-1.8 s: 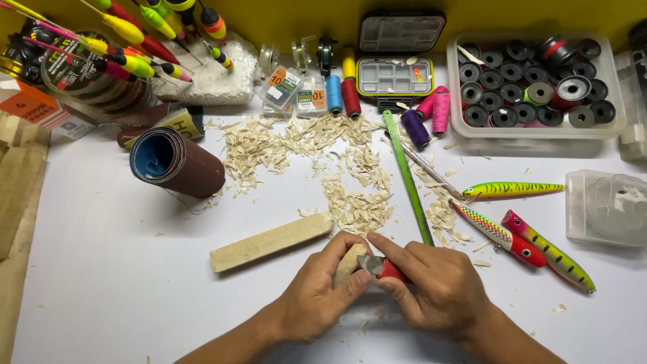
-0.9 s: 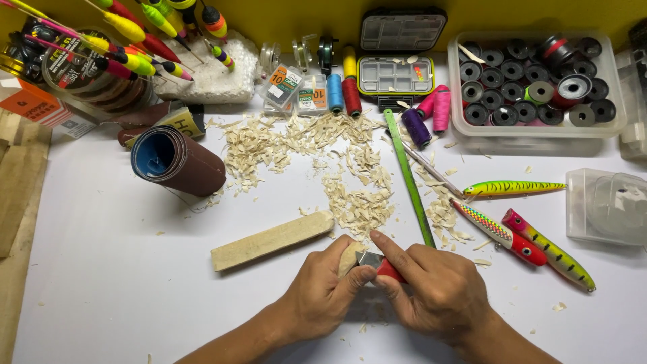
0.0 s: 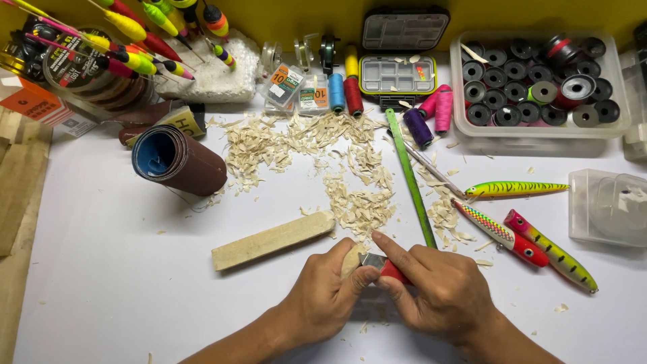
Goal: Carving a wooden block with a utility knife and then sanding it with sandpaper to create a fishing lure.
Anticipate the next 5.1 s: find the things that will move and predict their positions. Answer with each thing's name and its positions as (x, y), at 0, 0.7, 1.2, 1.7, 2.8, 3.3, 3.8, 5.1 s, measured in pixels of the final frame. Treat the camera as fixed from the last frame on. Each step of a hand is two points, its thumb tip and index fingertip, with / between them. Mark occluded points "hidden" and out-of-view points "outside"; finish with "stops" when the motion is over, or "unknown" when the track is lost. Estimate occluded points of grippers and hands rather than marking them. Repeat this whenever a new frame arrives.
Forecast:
small carved wooden lure body: (351, 261) (352, 264) (350, 272) (353, 274) (355, 265) (354, 266) (355, 269) (376, 264)
red utility knife: (392, 270) (396, 271) (399, 275) (400, 278) (397, 270) (397, 270) (397, 272) (405, 234)
left hand: (375, 269)/(351, 279) (377, 268)/(346, 283) (383, 277)/(348, 293) (384, 283)/(353, 290) (377, 268)/(348, 282) (376, 268)/(347, 282) (376, 274)/(347, 283) (379, 270)/(363, 261)
right hand: (384, 276)/(378, 234) (387, 276)/(381, 235) (390, 282)/(381, 240) (392, 285)/(379, 244) (388, 275)/(381, 236) (386, 276)/(381, 236) (389, 278)/(380, 239) (396, 243)/(404, 206)

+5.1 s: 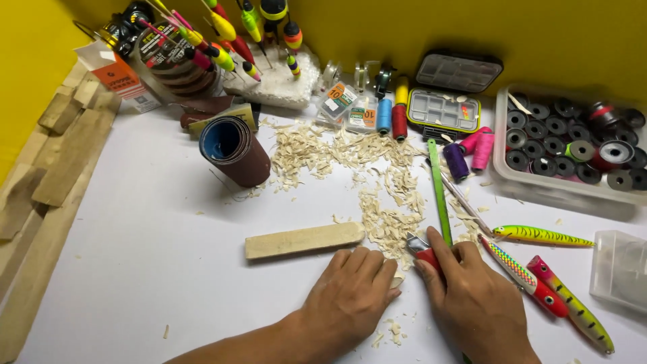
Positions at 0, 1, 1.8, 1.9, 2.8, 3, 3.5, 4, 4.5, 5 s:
small carved wooden lure body: (395, 282) (370, 279) stops
red utility knife: (429, 259) (429, 260) (432, 260) (431, 260) (434, 261) (434, 260) (431, 265) (432, 273) (432, 286) (434, 308)
roll of maroon sandpaper: (235, 152) (243, 157) (202, 164) stops
maroon sandpaper sheet with white back: (207, 106) (207, 106) (207, 106) (207, 106) (182, 87) (170, 79) (104, 77) (294, 184) (328, 206) (309, 222)
folded maroon sandpaper piece: (191, 118) (191, 118) (191, 118) (191, 118) (189, 108) (171, 100) (143, 97) (296, 222) (334, 236) (370, 209)
left hand: (401, 286)/(387, 275) (255, 162)/(213, 145) (151, 101)/(152, 91) (161, 115)/(164, 88) (147, 71)/(153, 96) (178, 68)/(146, 86) (88, 94)/(88, 76) (249, 206)/(273, 176) (289, 216)/(312, 189) (299, 225)/(297, 189)
right hand: (419, 265)/(431, 232) (418, 262)/(434, 223) (421, 254)/(434, 222) (422, 255)/(433, 223) (424, 251)/(435, 223) (424, 251)/(433, 223) (418, 259)/(431, 223) (340, 217)/(320, 192) (374, 239)/(361, 225) (401, 225)/(386, 218)

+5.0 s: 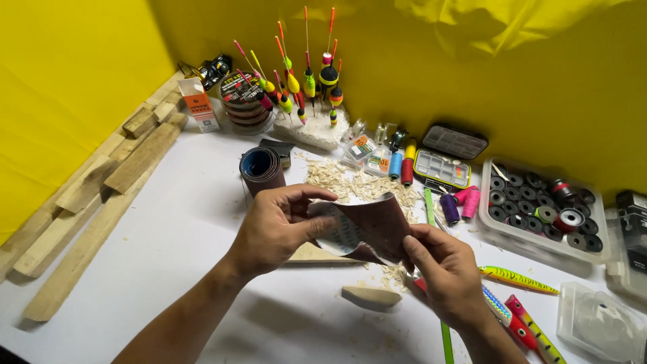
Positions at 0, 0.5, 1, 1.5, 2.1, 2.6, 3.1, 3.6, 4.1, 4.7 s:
small carved wooden lure body: (371, 295) (371, 295) (371, 295) (371, 295) (394, 283) (396, 280) (400, 291) (384, 310) (385, 312) (407, 318)
maroon sandpaper sheet with white back: (339, 227) (256, 161) (293, 190) (400, 257) (448, 288) (423, 306) (418, 317) (396, 326) stops
folded maroon sandpaper piece: (384, 226) (400, 212) (292, 164) stops
left hand: (336, 224)/(337, 199) (238, 148)/(234, 140) (257, 180)/(271, 161) (379, 228)/(378, 228) (404, 291)/(402, 279) (403, 290)/(387, 287) (408, 298)/(394, 290) (395, 321)/(393, 302) (389, 323)/(383, 294) (385, 335)/(382, 289)
right hand: (407, 242)/(395, 237) (421, 228)/(410, 219) (345, 184)/(328, 147) (403, 282)/(394, 266) (441, 306)/(463, 322) (438, 309)/(423, 288) (428, 293)/(423, 273) (403, 319)/(397, 298) (394, 314)/(392, 287) (417, 335)/(407, 302)

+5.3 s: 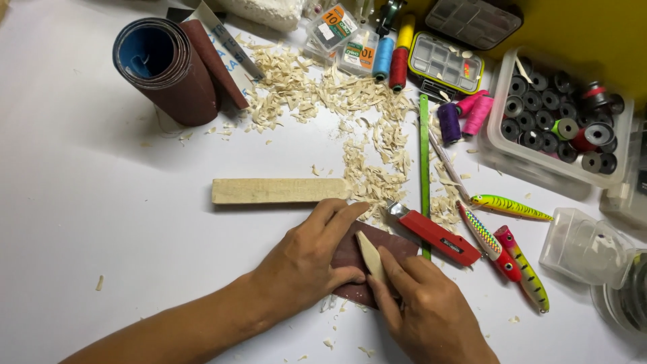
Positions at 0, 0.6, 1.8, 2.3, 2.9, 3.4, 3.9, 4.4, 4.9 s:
small carved wooden lure body: (373, 261) (374, 257) (343, 260) (333, 259) (338, 290) (345, 285) (335, 289) (338, 295) (367, 244)
maroon sandpaper sheet with white back: (369, 265) (366, 264) (375, 271) (427, 256) (367, 261) (383, 241) (379, 256) (369, 262) (357, 285)
left hand: (360, 276)/(365, 206) (358, 273)/(376, 206) (335, 275)/(335, 245) (311, 253)/(337, 244) (355, 237)/(377, 258) (361, 230)/(352, 271) (364, 245)/(356, 276) (368, 252)/(357, 284) (365, 239)/(392, 252)
right hand: (372, 279)/(375, 250) (375, 271)/(376, 249) (413, 277)/(385, 239) (445, 285)/(446, 262) (367, 302)/(352, 276) (392, 277)/(374, 258) (392, 283)/(369, 268) (397, 294)/(370, 275) (389, 314)/(362, 289)

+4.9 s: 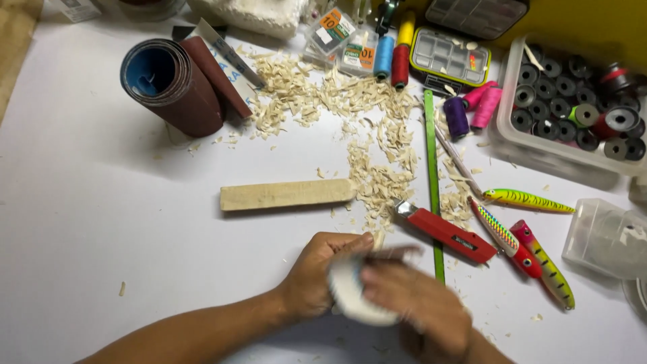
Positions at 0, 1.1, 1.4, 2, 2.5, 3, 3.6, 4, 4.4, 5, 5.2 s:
small carved wooden lure body: (372, 246) (347, 298) (349, 301) hidden outside outside outside outside outside (631, 217) outside
maroon sandpaper sheet with white back: (362, 288) (380, 259) (378, 264) outside (613, 218) outside (643, 179) outside hidden hidden hidden
left hand: (369, 241)/(398, 254) (371, 251)/(365, 286) (380, 258)/(370, 281) unknown
right hand: (395, 317)/(368, 292) (408, 292)/(381, 270) (409, 303)/(376, 275) outside outside/(629, 135) (503, 241)/outside (520, 302)/outside (520, 297)/outside (530, 260)/outside (567, 262)/outside (582, 274)/outside

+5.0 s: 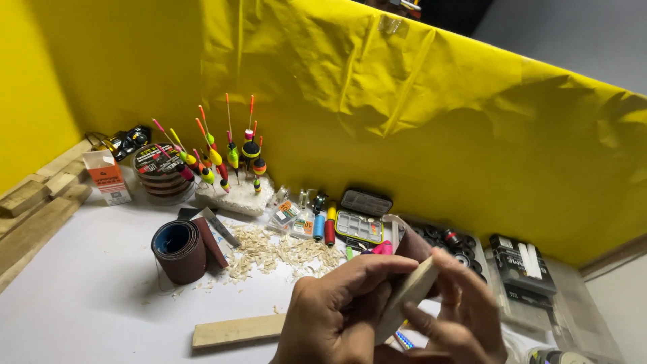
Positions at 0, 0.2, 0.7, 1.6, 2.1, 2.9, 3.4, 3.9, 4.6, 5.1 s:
small carved wooden lure body: (407, 298) (413, 300) (419, 295) (431, 280) (414, 292) (423, 289) (387, 305) (393, 308) (401, 295) (416, 282)
left hand: (382, 291)/(418, 272) (388, 297)/(423, 280) (390, 295)/(416, 283) (389, 295)/(414, 282) (387, 299)/(417, 286) (384, 295)/(405, 285) (380, 293)/(402, 282) (387, 294)/(410, 285) (383, 294)/(413, 293) (387, 293)/(410, 291)
right hand: (397, 327)/(438, 270) (398, 329)/(433, 292) (382, 341)/(422, 313) (384, 328)/(434, 299) (374, 332)/(412, 300) (385, 311)/(422, 308) (380, 330)/(435, 284) (376, 341)/(392, 323) (416, 309)/(445, 255) (373, 314)/(417, 284)

